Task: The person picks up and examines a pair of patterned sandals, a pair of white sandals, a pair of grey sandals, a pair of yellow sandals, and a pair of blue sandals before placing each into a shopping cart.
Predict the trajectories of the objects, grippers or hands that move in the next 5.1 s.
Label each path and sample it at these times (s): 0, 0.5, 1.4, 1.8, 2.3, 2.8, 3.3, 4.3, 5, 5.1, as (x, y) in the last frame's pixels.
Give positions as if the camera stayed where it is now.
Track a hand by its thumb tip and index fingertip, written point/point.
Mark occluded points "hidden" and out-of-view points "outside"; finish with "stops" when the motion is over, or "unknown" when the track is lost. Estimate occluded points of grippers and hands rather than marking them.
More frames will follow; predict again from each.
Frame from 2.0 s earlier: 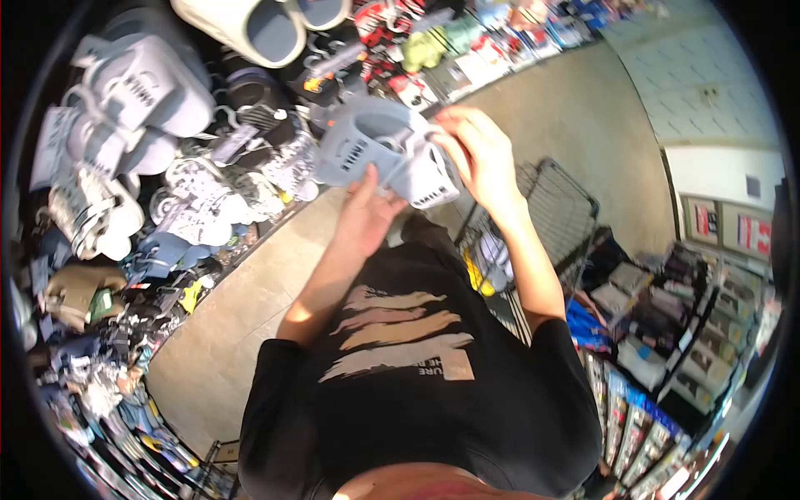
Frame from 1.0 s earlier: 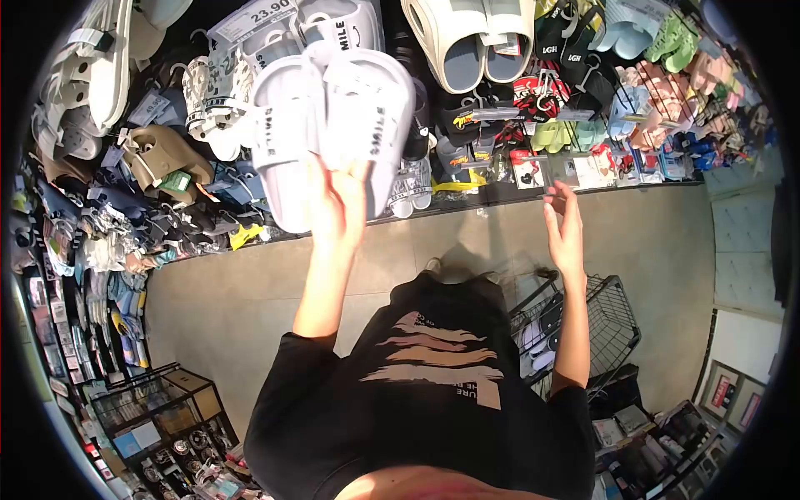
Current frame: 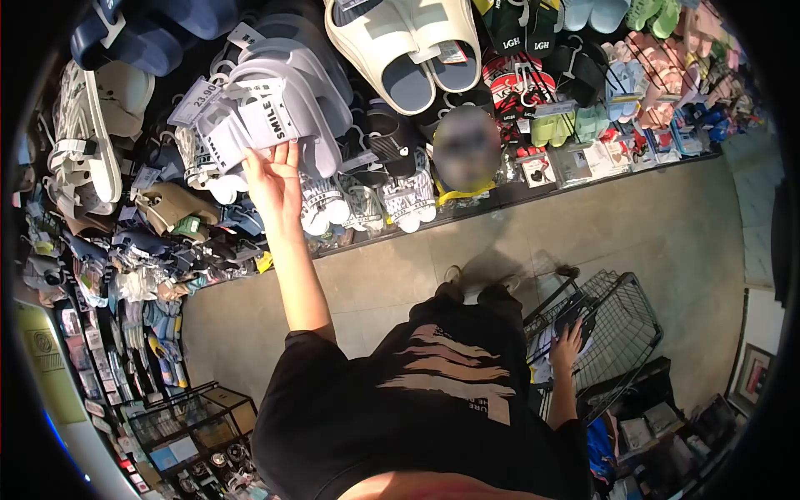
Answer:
black and white LGH flip-flops: (577, 330) (577, 330) (577, 330) (577, 330) (577, 330) (577, 330) (577, 330) (577, 330) (630, 296) (638, 295)
wire shopping cart: (598, 337) (608, 330) (563, 391) (545, 406) (515, 462) (518, 465) (546, 430) (649, 385) (655, 349) (658, 351)
left hand: (245, 150)/(247, 131) (319, 194)/(309, 194) (337, 293)/(341, 288) (377, 296)/(378, 295) (417, 393)/(440, 390) (425, 398)/(440, 390) (442, 398)/(447, 394) (524, 426)/(527, 421) (537, 422)/(543, 416) (535, 422)/(541, 416)
right hand: (555, 340)/(570, 324) (563, 329)/(567, 313) (494, 391)/(506, 393) (478, 395)/(489, 401) (468, 445)/(489, 445) (462, 456)/(471, 455) (468, 455)/(474, 455) (602, 348)/(606, 346) (629, 318)/(629, 315) (642, 314)/(641, 312)

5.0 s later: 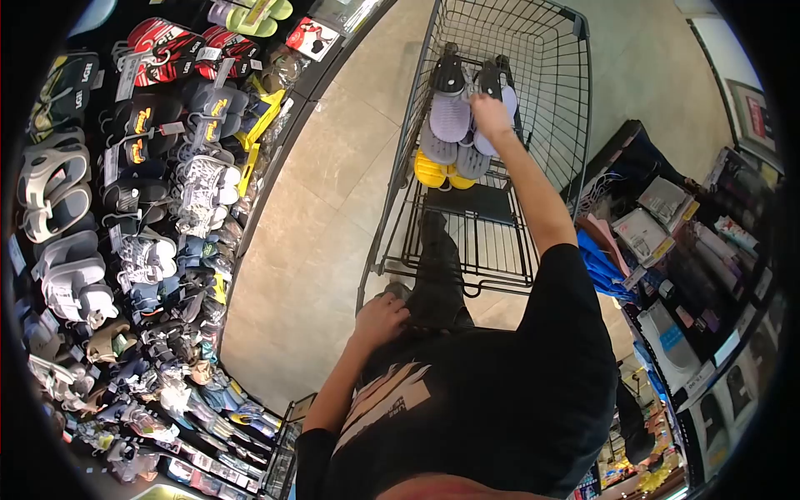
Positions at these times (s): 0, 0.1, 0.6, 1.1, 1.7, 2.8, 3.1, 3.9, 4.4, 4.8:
black and white LGH flip-flops: (468, 80) (471, 71) (487, 128) (160, 336) (78, 210) hidden hidden (52, 114) stops
wire shopping cart: (488, 144) (489, 148) (449, 281) (244, 417) (244, 417) (244, 417) (244, 417) (244, 417) (384, 239) (362, 318)
left hand: (402, 325)/(403, 316) (401, 326)/(401, 316) (402, 322)/(398, 316) (297, 330)/(296, 324) (277, 324)/(275, 320) (270, 284)/(272, 279) (272, 280)/(273, 276) (250, 295)/(253, 290) (276, 320)/(278, 315) (284, 317)/(282, 307)
right hand: (480, 108)/(478, 105) (491, 93)/(490, 91) (547, 104)/(560, 113) (81, 364)/(87, 353) unknown

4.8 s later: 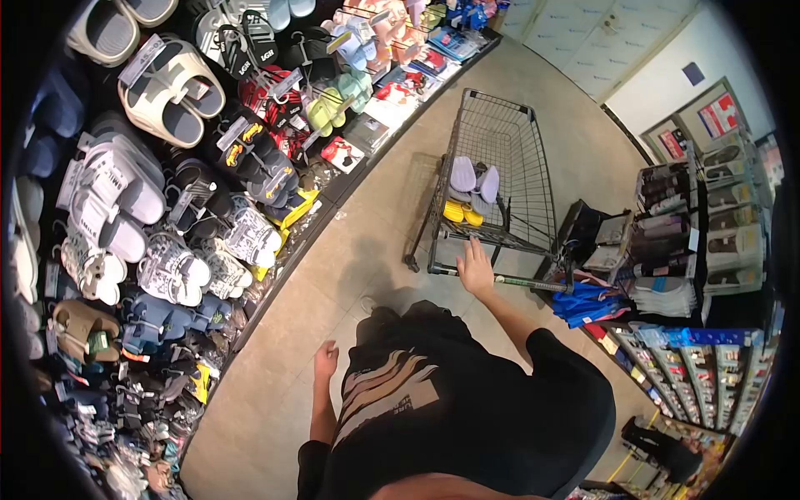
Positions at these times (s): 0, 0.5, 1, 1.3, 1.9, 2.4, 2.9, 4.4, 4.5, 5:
lavender quilted slides: (475, 179) (475, 179) (475, 179) (475, 179) (475, 179) (475, 179) (475, 179) (475, 208) (483, 206) (481, 182)
wire shopping cart: (498, 187) (514, 218) (495, 261) (483, 260) (496, 270) (493, 266) (466, 255) (491, 192) (492, 199) (501, 258)
left hand: (337, 349)/(334, 341) (471, 314)/(475, 287) (588, 442)/(587, 445) (575, 429)/(577, 432) (556, 409)/(563, 394) (468, 388)/(470, 380) (397, 376)/(404, 362) (435, 327)/(437, 304) (435, 329)/(437, 306) (440, 300)/(433, 277)
right hand: (459, 260)/(467, 243) (458, 292)/(460, 269) (463, 313)/(465, 304) (461, 308)/(464, 300) (462, 310)/(468, 302) (461, 311)/(468, 305) (460, 309)/(463, 303) (490, 189)/(491, 182) (497, 183)/(498, 180) (522, 180)/(520, 170)

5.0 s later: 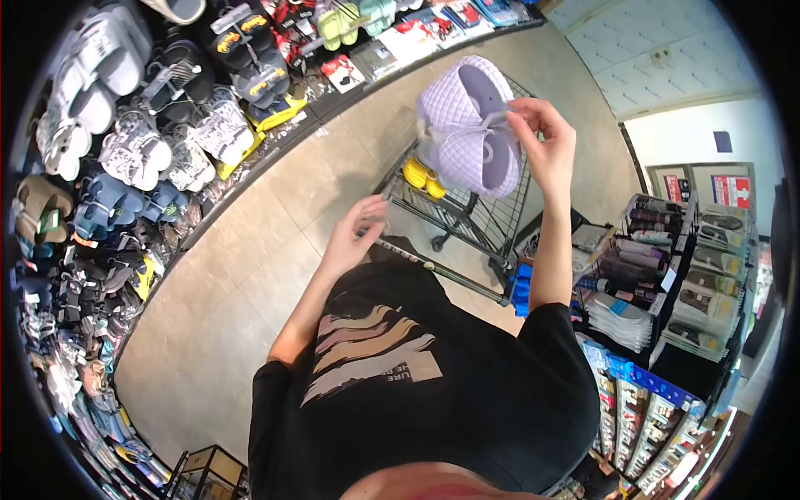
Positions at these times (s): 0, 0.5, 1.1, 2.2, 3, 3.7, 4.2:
lavender quilted slides: (470, 127) (301, 227) (254, 276) (357, 59) outside outside outside
wire shopping cart: (475, 200) (475, 200) (454, 181) (545, 120) (539, 61) (539, 41) (540, 33)
left hand: (383, 228)/(383, 201) (296, 248)/(291, 219) (237, 292)/(261, 268) (338, 70)/(349, 59) outside outside outside
right hand: (512, 119)/(513, 108) (343, 169)/(338, 139) (401, 262)/(409, 252) (483, 175)/(493, 176) (513, 111)/(522, 122) (513, 86)/(521, 97) (512, 77)/(521, 88)

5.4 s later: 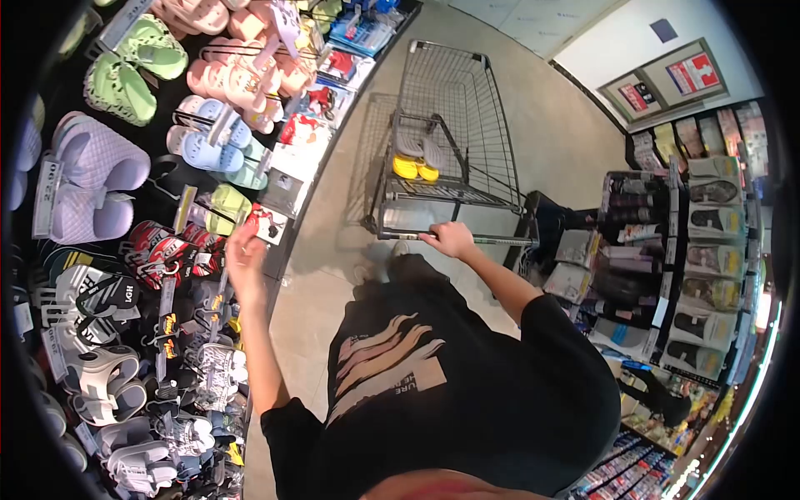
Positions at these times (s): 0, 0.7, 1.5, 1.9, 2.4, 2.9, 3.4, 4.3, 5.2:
grey perforated slides: (416, 146) (416, 146) (419, 159) (436, 150) (444, 152) (380, 184) (324, 246) (289, 221) (234, 37)
wire shopping cart: (450, 144) (451, 151) (451, 126) (451, 141) (457, 168) (457, 168) (457, 168) (448, 149) (438, 82)
left hand: (263, 244)/(247, 225) (389, 277)/(396, 250) (397, 276)/(398, 244) (394, 281)/(395, 248) (418, 249)/(413, 228) (379, 256)/(355, 227) (349, 296)/(319, 271) (285, 239)/(282, 222) (253, 29)/(253, 31)
right hand: (423, 236)/(439, 239) (430, 188)/(434, 186) (423, 191)/(419, 188) (450, 147)/(451, 148) (477, 147)/(473, 135) (463, 173)/(456, 147) (379, 235)/(359, 207) (425, 255)/(442, 250) (442, 167)/(458, 165)

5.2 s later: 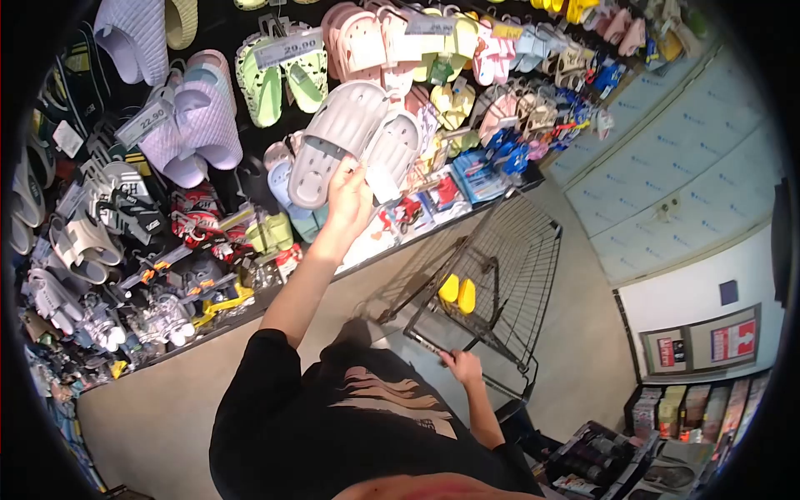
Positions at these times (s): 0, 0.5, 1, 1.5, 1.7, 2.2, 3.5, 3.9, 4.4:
grey perforated slides: (356, 144) (379, 81) (382, 73) (384, 60) (392, 62) (392, 62) hidden hidden hidden
wire shopping cart: (494, 281) (487, 266) (486, 262) (491, 263) (492, 265) (501, 276) (451, 346) (437, 366) (437, 376)
left hand: (369, 159)/(367, 162) (385, 99)/(390, 105) (387, 90)/(393, 85) (402, 80)/(388, 63) (406, 131)/(395, 112) (388, 315)/(398, 302) (292, 478)/(291, 477) (276, 442)/(278, 444) (333, 400)/(331, 395)
right hand: (441, 354)/(455, 360) (442, 343)/(458, 354) (438, 345)/(453, 355) (440, 344)/(454, 353) (441, 345)/(455, 355) (443, 346)/(455, 360) (380, 400)/(388, 395) (382, 431)/(388, 421) (419, 389)/(422, 383)

